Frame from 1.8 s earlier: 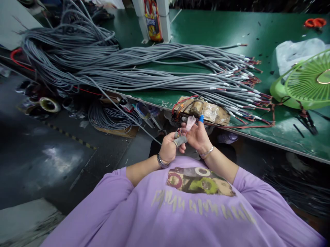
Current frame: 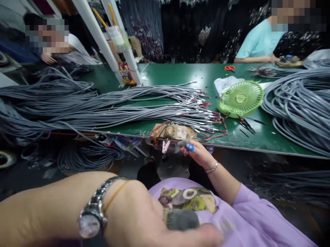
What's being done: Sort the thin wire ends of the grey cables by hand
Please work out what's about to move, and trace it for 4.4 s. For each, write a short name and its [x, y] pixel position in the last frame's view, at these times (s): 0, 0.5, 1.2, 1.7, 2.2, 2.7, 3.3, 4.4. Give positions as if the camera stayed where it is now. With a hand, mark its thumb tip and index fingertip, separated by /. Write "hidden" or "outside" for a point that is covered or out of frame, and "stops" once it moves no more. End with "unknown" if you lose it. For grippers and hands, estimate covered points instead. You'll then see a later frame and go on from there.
pair of grey cables with thin wire ends: hidden hidden [107, 131] [105, 138] [94, 156] [89, 160] [100, 158] [99, 156]
right hand: [188, 146]/[181, 145] [191, 135]/[190, 133] [191, 134]/[189, 133] [191, 133]/[188, 133] [195, 138]/[191, 136] [148, 173]/[152, 176] [152, 176]/[159, 178] [160, 162]/[163, 163]

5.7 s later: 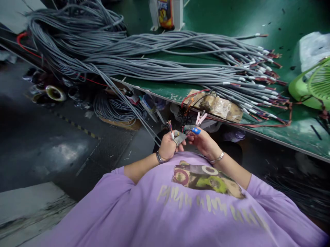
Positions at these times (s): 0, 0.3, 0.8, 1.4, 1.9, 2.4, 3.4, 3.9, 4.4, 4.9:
right hand: [192, 128]/[191, 131] [187, 132]/[190, 133] [187, 130]/[188, 131] [184, 133]/[188, 134] [185, 133]/[188, 133] [186, 131]/[189, 133] [188, 132]/[189, 126] [186, 133]/[190, 129] [186, 134]/[187, 133] [210, 108]/[199, 119]

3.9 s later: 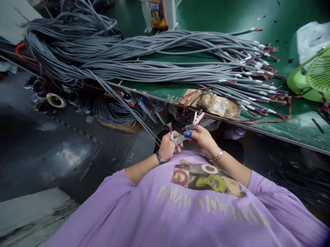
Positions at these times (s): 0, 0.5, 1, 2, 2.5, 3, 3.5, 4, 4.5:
left hand: [185, 136]/[180, 141] [187, 140]/[181, 143] [190, 133]/[186, 137] [195, 132]/[189, 136] [193, 134]/[187, 138] [194, 131]/[189, 135] [192, 133]/[187, 137] [191, 136]/[186, 141] [191, 134]/[186, 140]
right hand: [184, 133]/[188, 129] [183, 135]/[185, 134] [207, 107]/[196, 118] [204, 106]/[195, 117] [202, 110]/[194, 118] [203, 108]/[195, 118] [207, 111]/[194, 121] [188, 131]/[189, 132] [203, 114]/[195, 123]

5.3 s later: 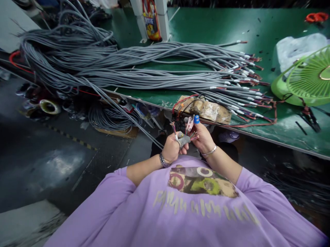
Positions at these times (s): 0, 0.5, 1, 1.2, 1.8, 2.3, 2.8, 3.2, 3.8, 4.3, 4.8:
left hand: [191, 137]/[185, 142] [188, 139]/[183, 144] [187, 135]/[182, 140] [186, 133]/[182, 138] [186, 133]/[181, 138] [185, 138]/[181, 142] [190, 142]/[183, 146] [183, 137]/[179, 143] [186, 138]/[181, 143] [182, 135]/[178, 140] [179, 134]/[176, 139]
right hand: [196, 114]/[190, 123] [201, 113]/[190, 124] [195, 116]/[189, 123] [196, 118]/[194, 126] [195, 113]/[188, 122] [200, 123]/[187, 132] [183, 137]/[185, 137] [184, 137]/[185, 137] [181, 134]/[183, 135] [182, 136]/[187, 137] [191, 132]/[189, 136]

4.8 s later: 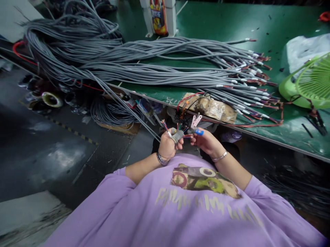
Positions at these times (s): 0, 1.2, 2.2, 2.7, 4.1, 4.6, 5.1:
left hand: [184, 131]/[179, 136] [192, 134]/[185, 139] [193, 129]/[187, 134] [189, 134]/[183, 138] [186, 135]/[181, 139] [185, 130]/[181, 136] [196, 143]/[190, 149]
right hand: [196, 130]/[193, 133] [208, 110]/[193, 122] [200, 111]/[189, 118] [207, 112]/[193, 121] [192, 132]/[190, 134] [192, 130]/[190, 132] [186, 132]/[188, 134]

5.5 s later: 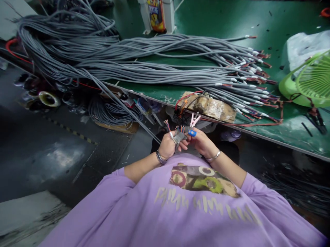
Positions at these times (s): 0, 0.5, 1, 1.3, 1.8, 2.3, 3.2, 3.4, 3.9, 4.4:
left hand: [185, 133]/[184, 138] [184, 132]/[182, 137] [185, 134]/[184, 139] [181, 130]/[181, 135] [181, 130]/[180, 134] [183, 130]/[181, 136] [193, 132]/[189, 137] stops
right hand: [189, 131]/[187, 134] [185, 130]/[187, 133] [181, 130]/[185, 133] [182, 130]/[184, 131] [183, 131]/[186, 131] [204, 114]/[194, 124] [200, 109]/[190, 118] [203, 109]/[191, 119] [200, 112]/[192, 119] [199, 110]/[192, 118]

